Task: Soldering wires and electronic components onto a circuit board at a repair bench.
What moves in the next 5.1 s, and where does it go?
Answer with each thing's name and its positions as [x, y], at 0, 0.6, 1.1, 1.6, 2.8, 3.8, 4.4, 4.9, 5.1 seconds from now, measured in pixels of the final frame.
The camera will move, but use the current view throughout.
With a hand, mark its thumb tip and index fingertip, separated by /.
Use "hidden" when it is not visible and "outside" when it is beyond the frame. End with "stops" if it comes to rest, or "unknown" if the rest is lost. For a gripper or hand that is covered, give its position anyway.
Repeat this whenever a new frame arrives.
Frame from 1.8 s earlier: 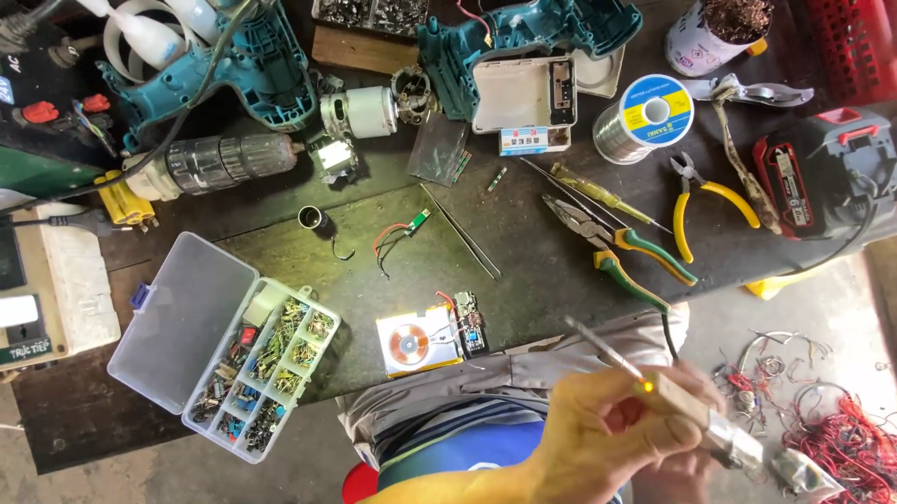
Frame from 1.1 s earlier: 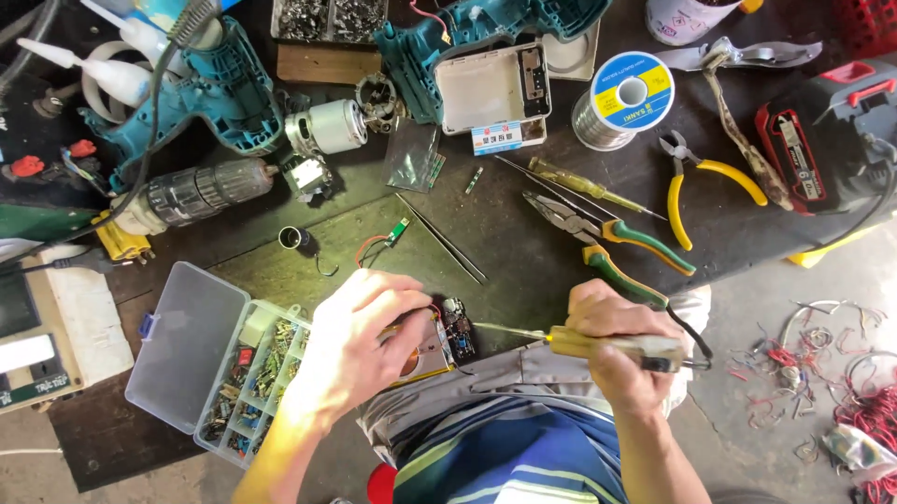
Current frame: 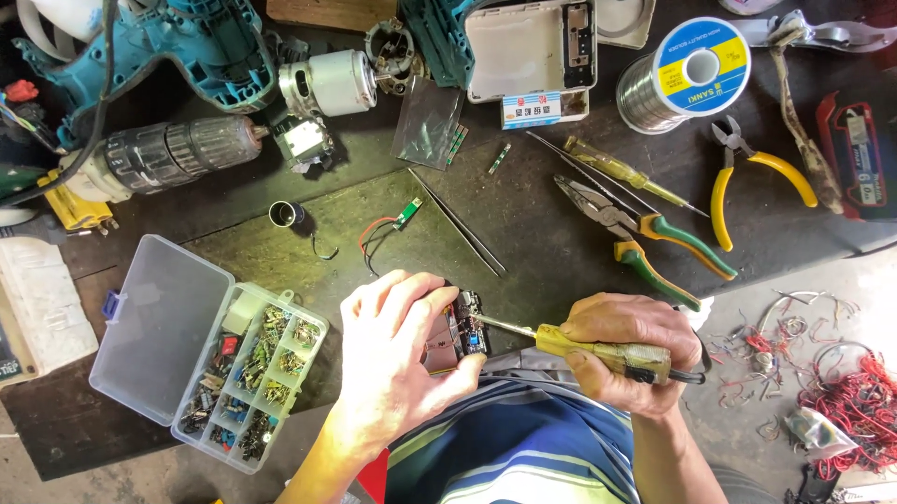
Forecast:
right hand: [569, 354]/[572, 337] [561, 350]/[567, 336] [562, 359]/[567, 338] [564, 361]/[566, 339] [571, 372]/[570, 343] stops

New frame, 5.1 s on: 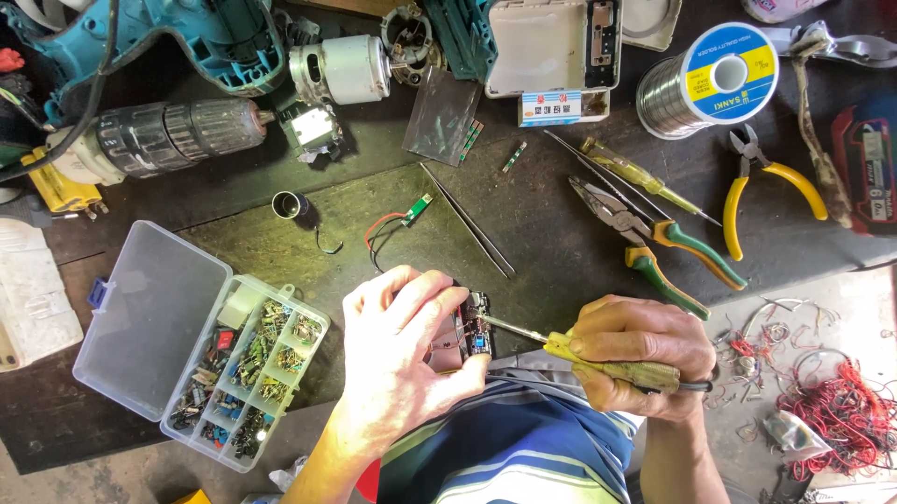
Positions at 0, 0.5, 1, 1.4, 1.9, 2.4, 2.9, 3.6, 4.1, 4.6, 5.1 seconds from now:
yellow-handled soldering iron: [586, 356] [586, 357] [584, 357] [585, 355] [586, 354] [586, 354] [585, 356] [630, 348] [639, 340] [643, 366] [691, 363]
left hand: [475, 349]/[463, 299] [476, 348]/[464, 299] [476, 349]/[463, 298] [475, 348]/[462, 298] [475, 348]/[464, 298] [475, 348]/[463, 298] [474, 347]/[463, 299] [482, 359]/[475, 301] [110, 349]/[111, 331] [434, 275]/[437, 233] [729, 125]/[743, 42]
right hand: [584, 382]/[579, 351] [581, 380]/[579, 351] [585, 382]/[578, 352] [582, 382]/[580, 350] [579, 369]/[580, 344] [579, 369]/[580, 345] [581, 369]/[580, 346] [626, 359]/[630, 336] [643, 346]/[636, 331] [631, 363]/[632, 358] [668, 360]/[653, 351]

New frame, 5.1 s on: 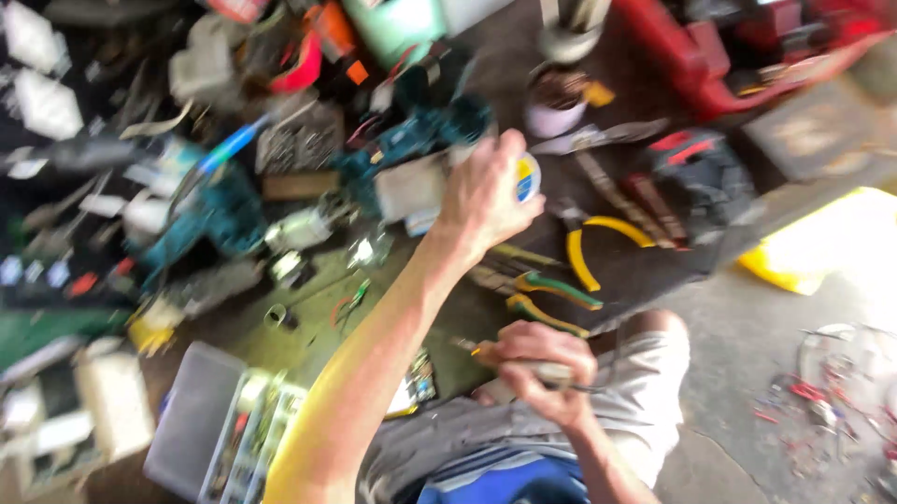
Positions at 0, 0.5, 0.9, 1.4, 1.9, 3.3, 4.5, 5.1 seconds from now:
yellow-handled soldering iron: [521, 364] [491, 369] [407, 417] [457, 428] [429, 462] [492, 386] [476, 375] [472, 376]
spool of solder wire: [519, 179] [317, 454] [347, 486] outside [266, 391] [280, 360] stops
left hand: [538, 204]/[512, 160] [344, 477]/[301, 419] [375, 503]/[329, 463] outside/[311, 485] [292, 387]/[266, 368] [385, 419]/[376, 412] [396, 387]/[391, 389] [397, 387]/[392, 392]
right hand: [502, 364]/[496, 361] [465, 427]/[483, 373] [392, 494]/[398, 434] [441, 446]/[450, 435] [428, 503]/[431, 483] [490, 386]/[483, 392] [466, 376]/[473, 368] [462, 381]/[469, 368]

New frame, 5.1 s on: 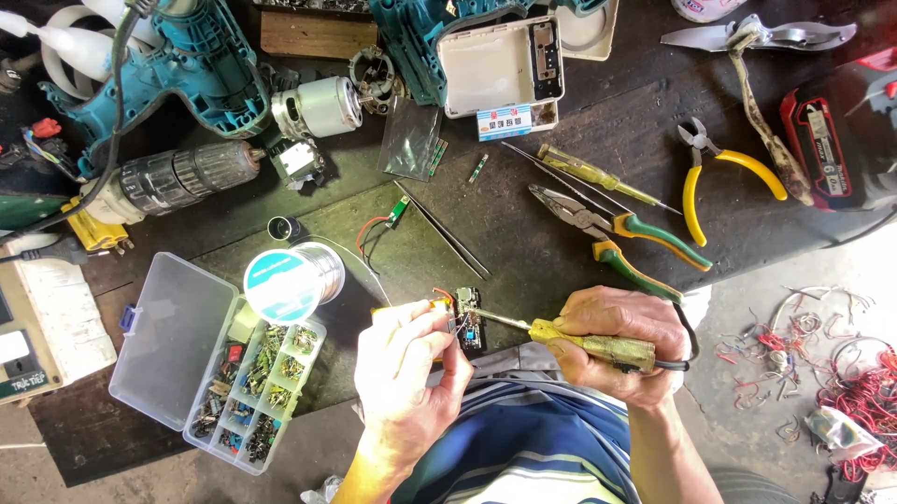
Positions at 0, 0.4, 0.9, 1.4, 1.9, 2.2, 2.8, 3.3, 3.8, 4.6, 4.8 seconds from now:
yellow-handled soldering iron: [566, 339] [566, 339] [568, 339] [567, 338] [569, 338] [569, 338] [567, 339] [568, 341] [565, 341] [568, 345] [590, 344]
left hand: [452, 334]/[449, 342] [450, 333]/[449, 341] [451, 334]/[451, 340] [451, 331]/[450, 338] [449, 328]/[453, 336] [450, 328]/[453, 336] [447, 343]/[442, 347] [443, 349]/[440, 349] stops
right hand: [551, 343]/[561, 328] [550, 346]/[560, 329] [550, 344]/[560, 329] [549, 345]/[562, 330] [550, 346]/[561, 329] [550, 344]/[562, 329] [551, 344]/[561, 330] [552, 354]/[561, 333] [553, 352]/[559, 331] [558, 358]/[565, 335] [583, 358]/[588, 338]

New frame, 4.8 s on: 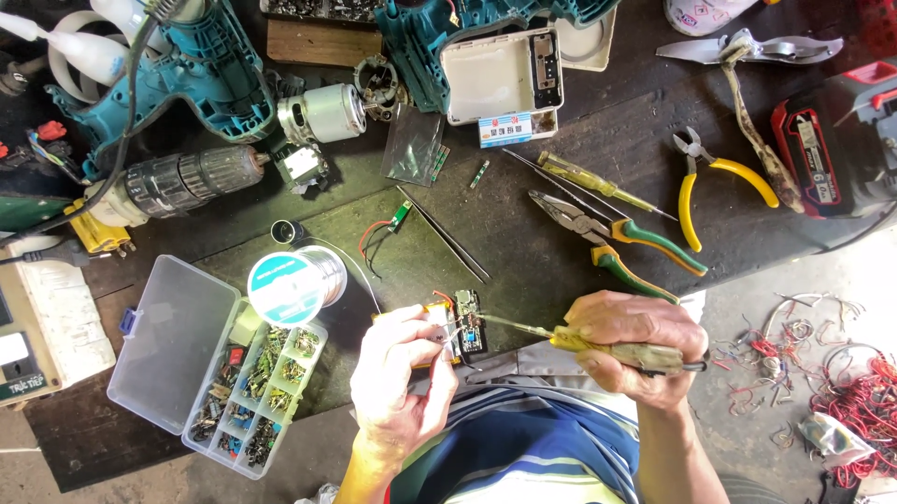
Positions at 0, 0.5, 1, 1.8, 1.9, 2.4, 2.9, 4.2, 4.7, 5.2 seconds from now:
yellow-handled soldering iron: [589, 344] [599, 348] [574, 339] [568, 337] [568, 337] [567, 336] [567, 335] [588, 313] [602, 313] [605, 317]
left hand: [442, 351]/[437, 349] [432, 350]/[428, 346] [429, 351]/[428, 346] [429, 350]/[430, 342] [429, 349]/[429, 341] [431, 349]/[429, 340] [431, 347]/[429, 339] [421, 341]/[418, 346] [393, 350]/[394, 343] [416, 236]/[405, 237]
right hand: [582, 358]/[587, 338] [594, 359]/[597, 337] [563, 344]/[577, 322] [555, 340]/[570, 320] [556, 344]/[571, 319] [553, 344]/[571, 319] [553, 348]/[571, 318] [601, 323]/[601, 303] [610, 325]/[604, 305] [598, 346]/[597, 309]

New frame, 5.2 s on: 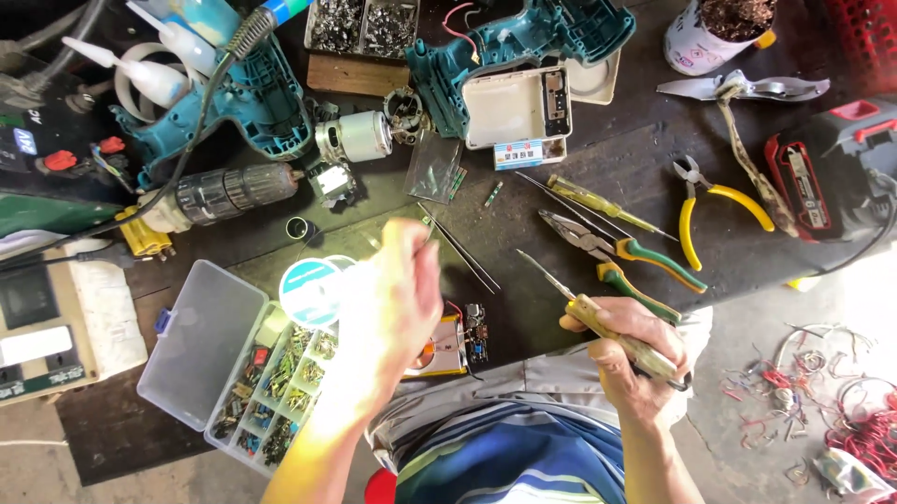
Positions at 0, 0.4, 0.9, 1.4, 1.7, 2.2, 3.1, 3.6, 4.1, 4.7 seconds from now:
yellow-handled soldering iron: [605, 325] [630, 328] [626, 329] [630, 325] [649, 338] [561, 445] [624, 368] [581, 314] stops
metal tweezers: [461, 249] [461, 249] [461, 249] [523, 232] [334, 264] [522, 444] [367, 369] [398, 351] [395, 336] [403, 331]
left hand: [433, 247]/[423, 247] [484, 214]/[484, 218] [433, 289]/[464, 279] [522, 234]/[524, 234] [378, 291]/[343, 288] [482, 416]/[488, 384] [386, 372]/[382, 351] [429, 329]/[428, 308] [430, 314]/[426, 299] [431, 312]/[425, 293]
right hand: [599, 351]/[598, 318] [637, 363]/[627, 318] [607, 361]/[614, 322] [632, 364]/[629, 324] [654, 347]/[660, 336] [560, 478]/[577, 467] [649, 399]/[622, 397] [585, 339]/[570, 314] [585, 343]/[567, 308] [583, 346]/[562, 313]

